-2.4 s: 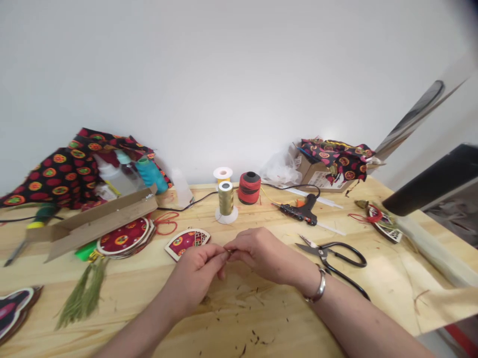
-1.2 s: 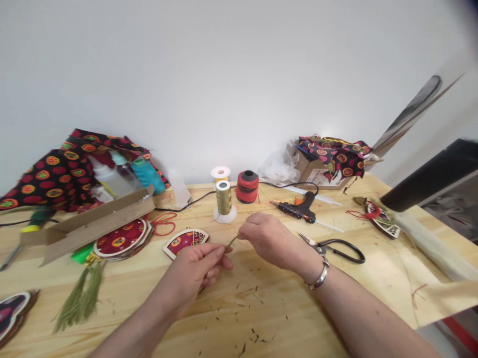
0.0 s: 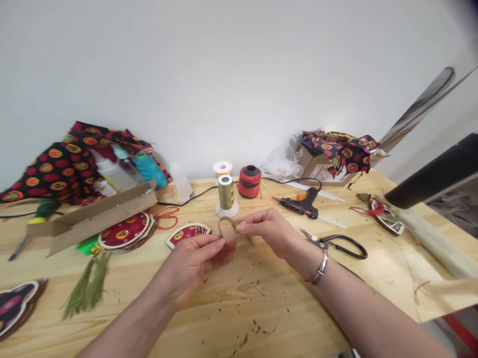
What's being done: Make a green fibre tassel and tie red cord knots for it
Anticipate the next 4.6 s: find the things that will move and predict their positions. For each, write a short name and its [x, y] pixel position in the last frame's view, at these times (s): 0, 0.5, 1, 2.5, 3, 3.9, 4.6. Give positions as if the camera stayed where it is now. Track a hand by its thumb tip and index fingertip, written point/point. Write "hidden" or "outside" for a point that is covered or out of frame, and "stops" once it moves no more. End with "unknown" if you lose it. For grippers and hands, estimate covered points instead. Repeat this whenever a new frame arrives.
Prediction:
olive green fibre bundle: [225, 220] [220, 226] [219, 228] [217, 228] [231, 243] stops
left hand: [228, 241]/[231, 242] [222, 240]/[226, 236] [221, 238]/[225, 233] [222, 237]/[225, 233] [233, 253]/[242, 251] [233, 253]/[239, 256] [234, 255]/[240, 260]
right hand: [236, 231]/[238, 232] [224, 237]/[227, 236] [221, 242]/[223, 242] [227, 237]/[225, 241] [236, 246]/[228, 239] [237, 243]/[233, 235] [239, 235]/[236, 235]

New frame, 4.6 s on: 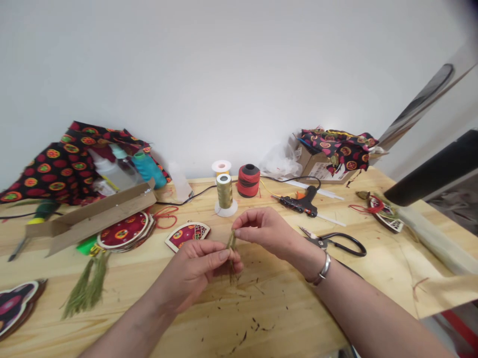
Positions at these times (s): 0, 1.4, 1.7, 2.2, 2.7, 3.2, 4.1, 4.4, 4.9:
olive green fibre bundle: [231, 245] [234, 250] [230, 263] [230, 238] stops
left hand: [232, 253]/[238, 259] [206, 230]/[206, 211] [217, 236]/[234, 233] [228, 239]/[238, 238] [225, 235]/[230, 237] [223, 236]/[229, 237] [230, 241]/[230, 246] [229, 240]/[227, 241] [229, 241]/[226, 237]
right hand: [238, 234]/[235, 233] [243, 239]/[236, 246] [238, 248]/[231, 258] [241, 234]/[234, 239] stops

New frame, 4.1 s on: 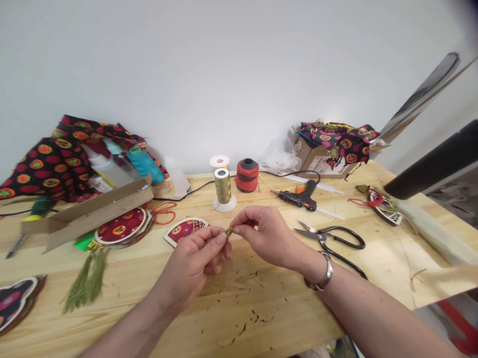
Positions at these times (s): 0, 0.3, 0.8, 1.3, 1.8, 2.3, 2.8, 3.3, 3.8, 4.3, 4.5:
left hand: [227, 236]/[228, 240] [227, 234]/[225, 236] [227, 236]/[224, 232] [225, 233]/[224, 230] [223, 232]/[223, 235] [225, 234]/[223, 230] [225, 241]/[228, 240] [224, 239]/[226, 253] stops
right hand: [237, 228]/[231, 232] [236, 229]/[230, 232] [237, 229]/[229, 233] [237, 231]/[229, 235] [237, 231]/[229, 235] [237, 232]/[229, 235] [237, 232]/[229, 237] [233, 233]/[229, 237] [229, 235]/[224, 239] [232, 238]/[227, 240] [233, 235]/[229, 239]

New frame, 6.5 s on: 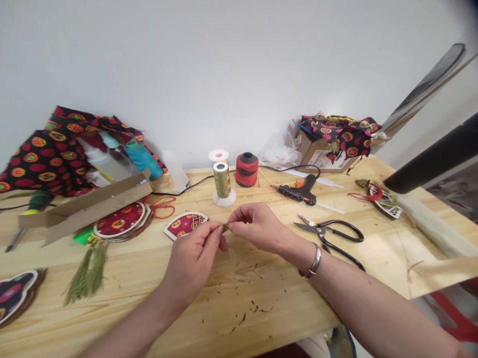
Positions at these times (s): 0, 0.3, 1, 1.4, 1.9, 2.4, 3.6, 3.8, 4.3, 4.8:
olive green fibre bundle: [225, 227] [225, 228] [224, 227] [223, 226] [223, 226] [224, 225] [224, 224] [223, 224] [215, 219] [211, 216]
short yellow cord: hidden hidden hidden hidden hidden hidden hidden [293, 222] [255, 206] [249, 227]
left hand: [223, 230]/[224, 243] [222, 230]/[225, 238] [221, 226]/[223, 236] [223, 223]/[222, 230] [221, 224]/[220, 233] [223, 224]/[220, 237] [221, 225]/[220, 239] [220, 224]/[219, 240] [214, 219]/[211, 232] [210, 216]/[207, 231]
right hand: [234, 228]/[231, 230] [234, 230]/[230, 232] [234, 229]/[229, 231] [234, 229]/[229, 231] [234, 228]/[229, 230] [235, 224]/[230, 227] [297, 207]/[297, 213] [298, 211]/[295, 217] [239, 190]/[240, 201] [239, 214]/[237, 220]

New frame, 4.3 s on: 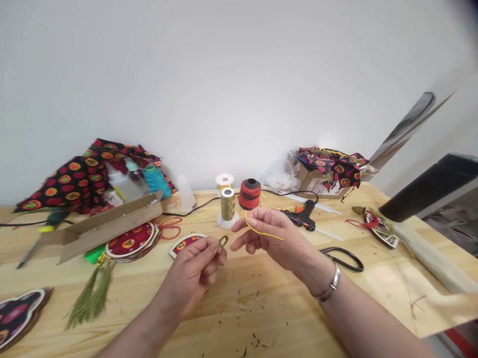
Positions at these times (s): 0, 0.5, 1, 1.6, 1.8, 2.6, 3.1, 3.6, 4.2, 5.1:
short yellow cord: [261, 233] [253, 252] [248, 265] [237, 261] [231, 271] [222, 251] [227, 244] [224, 260] [230, 260] [226, 255]
right hand: [247, 218]/[247, 228] [243, 238]/[241, 244] [248, 247]/[251, 250] [235, 253]/[235, 262] [231, 265]/[230, 269] [224, 259]/[236, 252] [230, 255]/[230, 244] [231, 250]/[234, 257] [227, 245]/[232, 259] [238, 242]/[235, 251]

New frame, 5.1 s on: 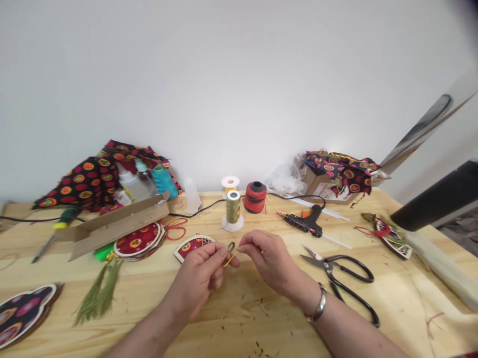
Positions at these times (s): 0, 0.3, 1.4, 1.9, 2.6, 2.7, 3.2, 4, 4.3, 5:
right hand: [243, 246]/[240, 255] [243, 245]/[240, 253] [234, 254]/[234, 259] [234, 252]/[234, 255] [233, 248]/[235, 254] [233, 249]/[235, 255] [232, 252]/[236, 260] [231, 253]/[235, 258] [230, 255]/[235, 259] [236, 246]/[242, 257]

